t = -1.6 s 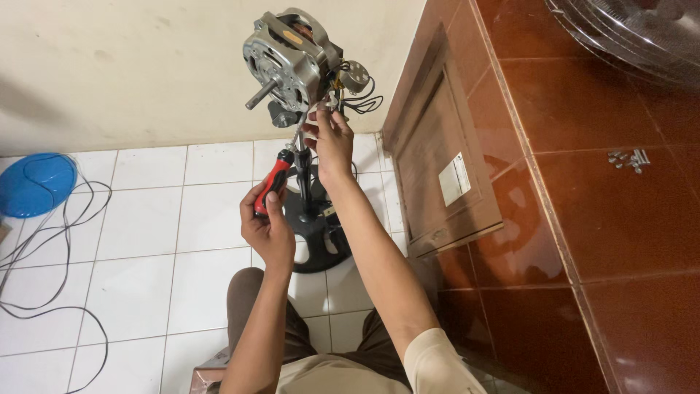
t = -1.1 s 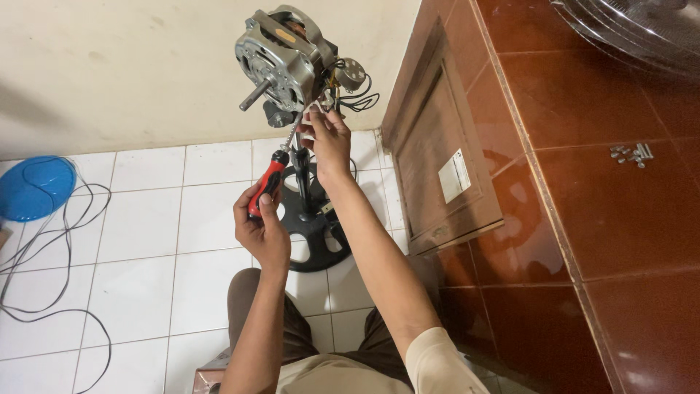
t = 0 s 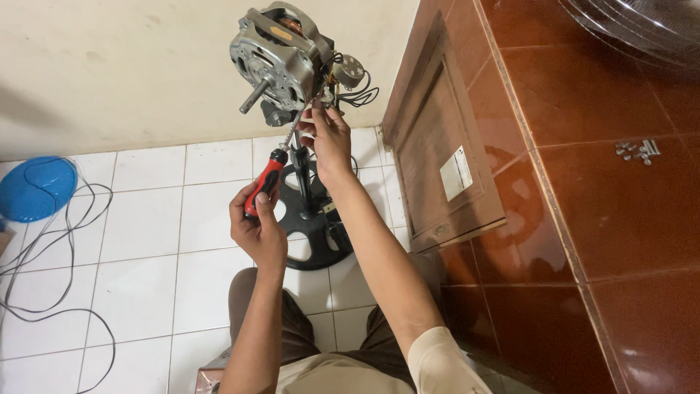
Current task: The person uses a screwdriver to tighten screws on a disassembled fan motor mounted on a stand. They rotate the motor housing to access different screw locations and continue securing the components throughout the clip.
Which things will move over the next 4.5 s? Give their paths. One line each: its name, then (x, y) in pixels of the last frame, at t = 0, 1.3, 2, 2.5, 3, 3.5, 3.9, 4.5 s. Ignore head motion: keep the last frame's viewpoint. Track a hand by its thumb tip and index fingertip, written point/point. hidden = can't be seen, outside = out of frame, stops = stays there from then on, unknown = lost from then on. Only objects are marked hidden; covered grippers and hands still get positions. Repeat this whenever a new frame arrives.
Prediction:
red and black screwdriver: (275, 167) (276, 167) (276, 163) (288, 166) (298, 163) (300, 164) (299, 161) (301, 155)
left hand: (261, 194)/(257, 186) (269, 196)/(257, 183) (264, 188)/(257, 182) (291, 196)/(266, 188) (302, 190)/(286, 196) (304, 189)/(288, 202) (304, 186)/(291, 202) (305, 177)/(292, 200)
right hand: (316, 104)/(309, 111) (317, 106)/(311, 110) (322, 100)/(312, 111) (321, 102)/(316, 108) (332, 92)/(323, 95) (330, 91)/(321, 86) (329, 86)/(320, 94) (334, 91)/(319, 85)

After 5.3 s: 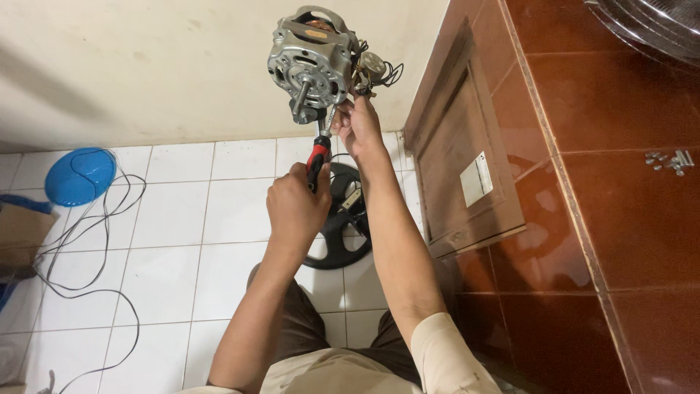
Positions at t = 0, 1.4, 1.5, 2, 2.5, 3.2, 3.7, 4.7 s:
left hand: (326, 166)/(310, 186) (332, 172)/(307, 163) (331, 173)/(308, 166) (339, 168)/(308, 168) (318, 161)/(313, 162) (327, 160)/(329, 175) (328, 163)/(318, 170) (332, 160)/(322, 166)
right hand: (355, 92)/(341, 86) (357, 82)/(352, 99) (358, 83)/(351, 97) (355, 84)/(352, 90) (358, 79)/(356, 93) (357, 82)/(353, 86) (360, 80)/(352, 83) (353, 84)/(345, 91)

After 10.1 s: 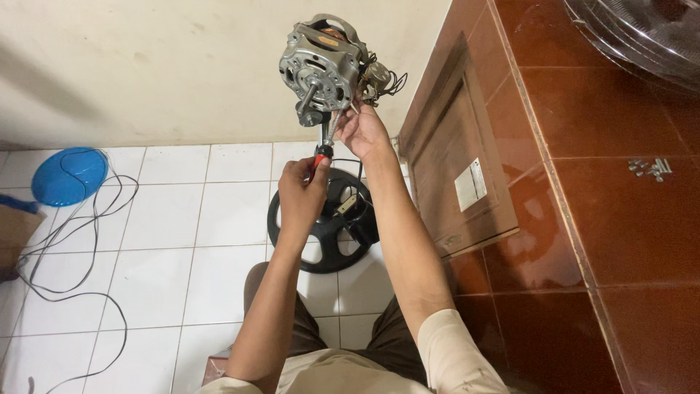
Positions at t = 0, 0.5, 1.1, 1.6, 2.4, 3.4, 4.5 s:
left hand: (328, 156)/(319, 156) (324, 158)/(317, 165) (328, 162)/(318, 167) (335, 164)/(323, 167) (333, 160)/(324, 168) (333, 162)/(325, 166) (324, 158)/(335, 165)

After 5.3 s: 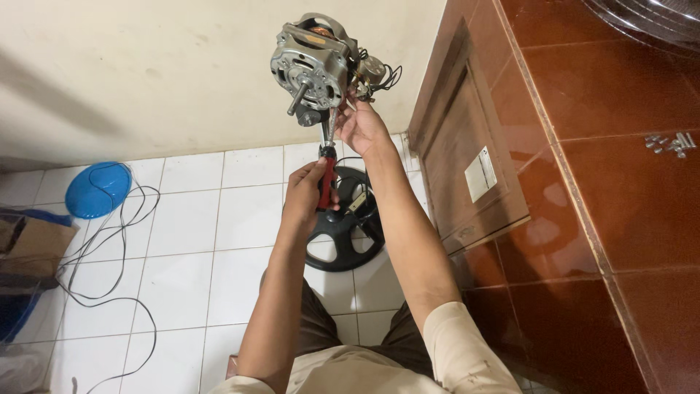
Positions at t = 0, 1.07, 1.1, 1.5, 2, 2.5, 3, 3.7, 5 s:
left hand: (323, 156)/(336, 168) (339, 164)/(325, 161) (338, 164)/(324, 161) (333, 160)/(325, 162) (325, 157)/(329, 164) (344, 167)/(326, 163) (322, 159)/(332, 169) (330, 157)/(333, 171) (320, 158)/(339, 169)

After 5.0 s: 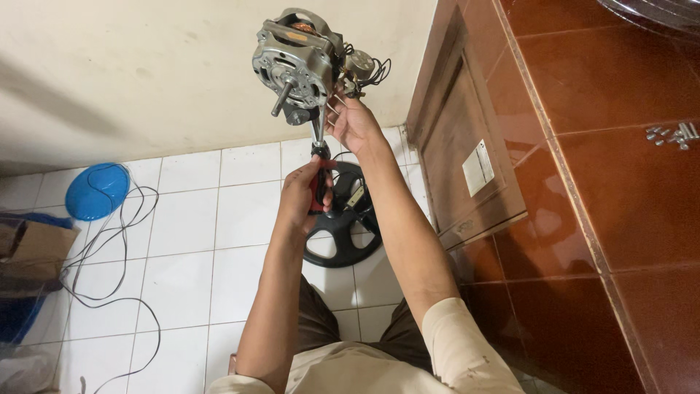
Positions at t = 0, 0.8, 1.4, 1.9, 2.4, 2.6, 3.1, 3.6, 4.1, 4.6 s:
red and black screwdriver: (320, 158) (320, 162) (322, 189) (316, 155) (313, 131) (312, 126) (312, 128) (313, 128) (307, 134) (304, 167)
small metal screw: hidden hidden hidden hidden hidden hidden hidden hidden (327, 108) (330, 146)
left hand: (314, 156)/(334, 166) (309, 157)/(332, 168) (344, 181)/(335, 195) (335, 145)/(330, 134) (330, 114)/(324, 110) (329, 108)/(327, 110) (328, 110)/(324, 112) (326, 112)/(329, 114) (322, 115)/(326, 115) (323, 152)/(329, 157)
right hand: (343, 86)/(332, 88) (344, 86)/(338, 94) (344, 90)/(338, 89) (345, 93)/(341, 85) (344, 90)/(336, 85) (346, 91)/(333, 87) (345, 91)/(330, 92) (347, 95)/(337, 96) (337, 108)/(329, 108) (341, 135)/(336, 128)

